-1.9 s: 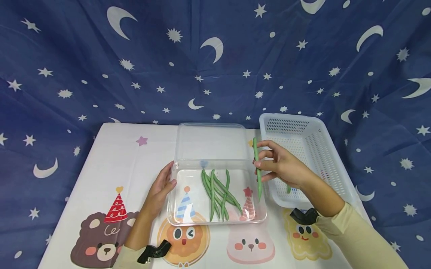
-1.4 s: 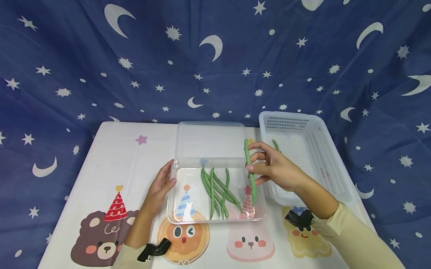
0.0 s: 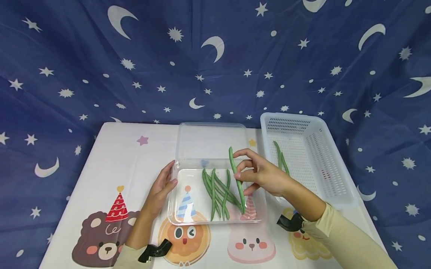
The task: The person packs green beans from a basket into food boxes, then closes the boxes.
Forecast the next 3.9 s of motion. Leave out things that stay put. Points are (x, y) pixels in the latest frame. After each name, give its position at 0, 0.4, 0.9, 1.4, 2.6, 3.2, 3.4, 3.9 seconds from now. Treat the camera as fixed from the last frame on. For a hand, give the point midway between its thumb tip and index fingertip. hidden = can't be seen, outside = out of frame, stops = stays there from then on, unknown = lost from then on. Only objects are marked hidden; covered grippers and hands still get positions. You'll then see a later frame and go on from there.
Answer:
green bean: (286, 167) (286, 167) (286, 167) (286, 167) (286, 167) (289, 177) stops
right hand: (233, 166) (236, 164) (268, 143) (283, 139) (281, 155) stops

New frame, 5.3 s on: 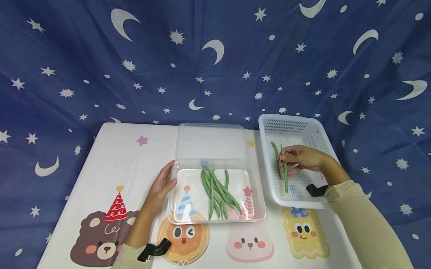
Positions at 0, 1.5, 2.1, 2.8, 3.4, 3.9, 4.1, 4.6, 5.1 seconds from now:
green bean: (286, 170) (261, 175) (253, 180) (242, 185) (233, 186) (215, 197) stops
right hand: (280, 161) (253, 153) (244, 161) (231, 162) (230, 163) (236, 164) (245, 157) (276, 133) (276, 138)

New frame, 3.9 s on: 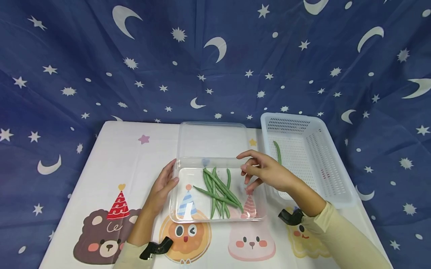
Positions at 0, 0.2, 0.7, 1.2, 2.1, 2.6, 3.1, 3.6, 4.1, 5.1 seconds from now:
green bean: (279, 158) (279, 158) (279, 158) (279, 158) (279, 158) (279, 160) (280, 157) (272, 163) (266, 166) (249, 179)
right hand: (238, 163) (247, 156) (278, 132) (278, 137) (274, 145) (276, 141) (276, 136) (270, 139) (262, 142) (244, 150)

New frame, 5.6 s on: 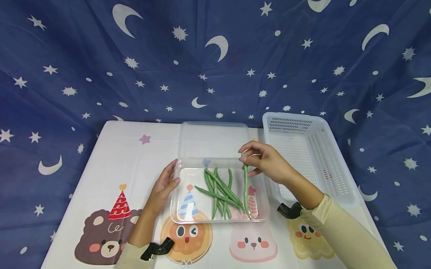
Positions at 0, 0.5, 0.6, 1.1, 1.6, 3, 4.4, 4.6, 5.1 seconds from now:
green bean: (246, 186) (245, 188) (242, 188) (230, 193) stops
translucent plastic box lid: (214, 140) (214, 140) (214, 140) (214, 140) (214, 140) (214, 140) (215, 136) (214, 133) (217, 130)
left hand: (177, 169) (177, 169) (177, 169) (177, 169) (177, 169) (178, 127) (181, 123) (180, 119) (175, 124)
right hand: (239, 156) (238, 157) (237, 158) (238, 159) (243, 155) (246, 110) (243, 115) (243, 113) (257, 115)

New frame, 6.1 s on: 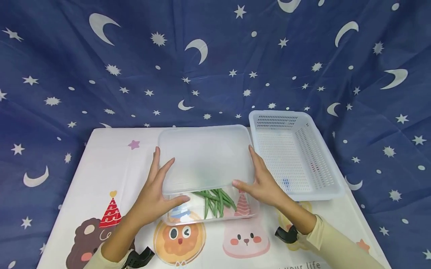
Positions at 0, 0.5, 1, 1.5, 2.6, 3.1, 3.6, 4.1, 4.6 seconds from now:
translucent plastic box lid: (206, 158) (207, 177) (206, 178) (206, 182) (207, 182) (207, 183) (207, 183) (207, 183) hidden
left hand: (180, 179) (182, 205) (180, 198) (181, 201) (193, 191) (201, 191) (200, 191) (190, 165) unknown
right hand: (241, 163) (237, 194) (236, 189) (238, 194) (226, 188) (216, 188) (217, 186) (218, 153) unknown

